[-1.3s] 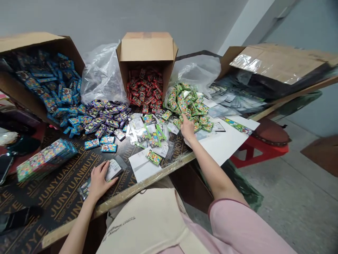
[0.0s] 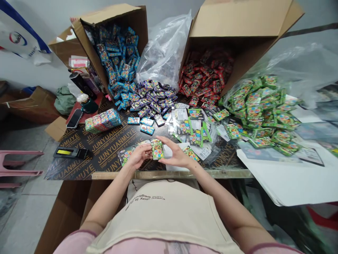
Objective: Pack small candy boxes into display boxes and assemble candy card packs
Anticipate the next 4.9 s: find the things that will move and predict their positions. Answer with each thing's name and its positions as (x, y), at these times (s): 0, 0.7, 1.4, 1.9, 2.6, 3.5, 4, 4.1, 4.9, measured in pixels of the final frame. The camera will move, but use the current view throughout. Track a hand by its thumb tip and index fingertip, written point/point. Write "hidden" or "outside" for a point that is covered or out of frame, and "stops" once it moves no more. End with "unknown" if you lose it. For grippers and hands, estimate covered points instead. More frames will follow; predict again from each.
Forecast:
clear candy bag with printed card: (135, 153) (139, 151) (136, 154) (138, 155) (157, 144) (159, 153) stops
green candy pack: (157, 150) (163, 147) (152, 151) (164, 146) hidden hidden hidden hidden hidden
left hand: (153, 146)/(154, 146) (145, 159)/(142, 135) (154, 148)/(158, 147) (146, 162)/(144, 141) (148, 137)/(150, 135) (153, 142)/(153, 142) (154, 140)/(152, 140) (153, 140)/(153, 141) (156, 143)/(162, 141)
right hand: (159, 159)/(156, 137) (162, 156)/(165, 134) (152, 166)/(153, 138) (163, 154)/(164, 135) (166, 129)/(167, 123) (162, 139)/(161, 136) (159, 137)/(160, 138) (160, 137)/(161, 138) (185, 142)/(185, 143)

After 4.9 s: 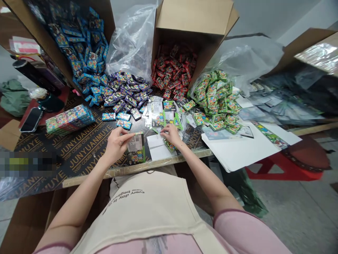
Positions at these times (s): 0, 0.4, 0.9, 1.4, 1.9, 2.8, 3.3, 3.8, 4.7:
clear candy bag with printed card: (135, 147) (135, 148) (133, 148) (133, 149) (124, 146) (111, 151) (134, 148) stops
left hand: (131, 136)/(136, 134) (130, 137)/(135, 134) (130, 137)/(130, 139) (133, 137)/(129, 140) (113, 138)/(115, 133) (118, 137)/(116, 133) (130, 137)/(131, 135) (133, 139)/(134, 136) (134, 138)/(134, 135)
right hand: (161, 132)/(161, 133) (162, 133)/(161, 135) (131, 132)/(136, 133) (128, 134)/(134, 135) (152, 121)/(150, 117) (155, 135)/(153, 137) (140, 130)/(141, 120) (138, 133)/(135, 126) (140, 138)/(137, 131)

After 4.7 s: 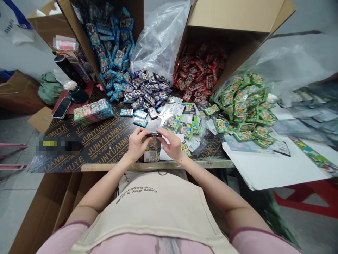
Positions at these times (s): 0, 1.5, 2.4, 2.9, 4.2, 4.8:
clear candy bag with printed card: (152, 147) (152, 147) (150, 145) (105, 134) (90, 107) (89, 107)
left hand: (152, 136)/(153, 133) (149, 135)/(149, 137) (150, 142)/(147, 137) (113, 140)/(114, 130) (121, 118)/(112, 98) (147, 145)/(147, 138)
right hand: (158, 137)/(156, 129) (151, 128)/(156, 131) (163, 121)/(162, 117) (164, 149)/(164, 144) (171, 126)/(179, 116) (169, 131)/(166, 118)

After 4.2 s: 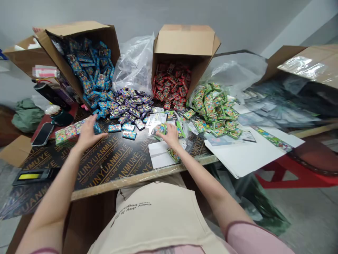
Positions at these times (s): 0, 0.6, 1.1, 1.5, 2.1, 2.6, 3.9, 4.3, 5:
clear candy bag with printed card: (158, 126) (156, 129) (155, 129) (146, 135) (137, 127) (134, 156) (130, 152) (141, 151) (139, 155)
left hand: (108, 135)/(98, 117) (137, 157)/(137, 150) (139, 157)/(131, 140) (139, 155)/(135, 139) (122, 156)/(111, 140) (134, 154)/(142, 148) (128, 147)/(129, 152) (140, 154)/(139, 150) (131, 145)/(134, 141)
right hand: (158, 135)/(163, 125) (156, 140)/(152, 128) (152, 126)/(147, 122) (156, 136)/(144, 124) (136, 121)/(139, 120) (136, 146)/(140, 134) (137, 164)/(133, 156) (150, 129)/(143, 135) (145, 136)/(144, 136)

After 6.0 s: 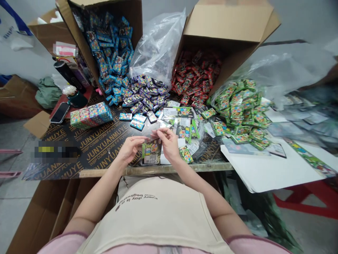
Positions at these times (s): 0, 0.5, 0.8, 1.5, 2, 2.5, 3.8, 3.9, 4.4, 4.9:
clear candy bag with printed card: (152, 150) (152, 151) (150, 151) (150, 151) (150, 151) (152, 150) (150, 153) (149, 154) (125, 138) (125, 147)
left hand: (145, 139)/(147, 137) (148, 142)/(147, 138) (147, 141)/(146, 141) (144, 143)/(141, 140) (144, 143)/(141, 138) (143, 145)/(146, 141) (142, 149)/(145, 147) (142, 149)/(144, 147) (107, 137)/(106, 137) (138, 162)/(141, 144)
right hand: (157, 130)/(157, 131) (155, 141)/(152, 138) (154, 138)/(151, 139) (158, 143)/(155, 139) (157, 137)/(156, 140) (158, 131)/(158, 137) (158, 148)/(153, 145) (159, 150)/(154, 146) (145, 127)/(147, 117) (139, 136)/(136, 121)

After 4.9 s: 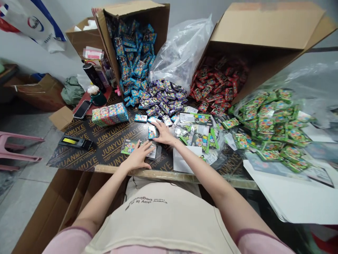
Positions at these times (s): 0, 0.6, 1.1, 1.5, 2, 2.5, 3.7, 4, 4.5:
clear candy bag with printed card: (138, 149) (132, 153) (138, 151) (136, 152) (137, 153) (142, 148) (145, 151) (146, 148) (162, 143)
blue candy pack: (152, 131) (158, 139) (160, 151) hidden hidden hidden hidden hidden hidden
purple candy pack: (167, 120) (167, 120) (167, 120) (164, 124) (162, 124) (167, 138) hidden hidden hidden
red candy pack: hidden hidden hidden hidden hidden hidden hidden (205, 94) (185, 136)
left hand: (150, 166)/(155, 148) (150, 156)/(150, 143) (154, 160)/(154, 137) (152, 159)/(151, 136) (150, 160)/(152, 139) (155, 156)/(150, 131) (157, 157)/(160, 142) (158, 150)/(156, 132) (176, 153)/(166, 127)
right hand: (153, 139)/(152, 124) (158, 149)/(158, 133) (158, 160)/(156, 142) (165, 129)/(159, 122) (167, 133)/(158, 120) (165, 147)/(165, 128) (206, 108)/(204, 97) (202, 105)/(204, 91) (180, 147)/(188, 122)

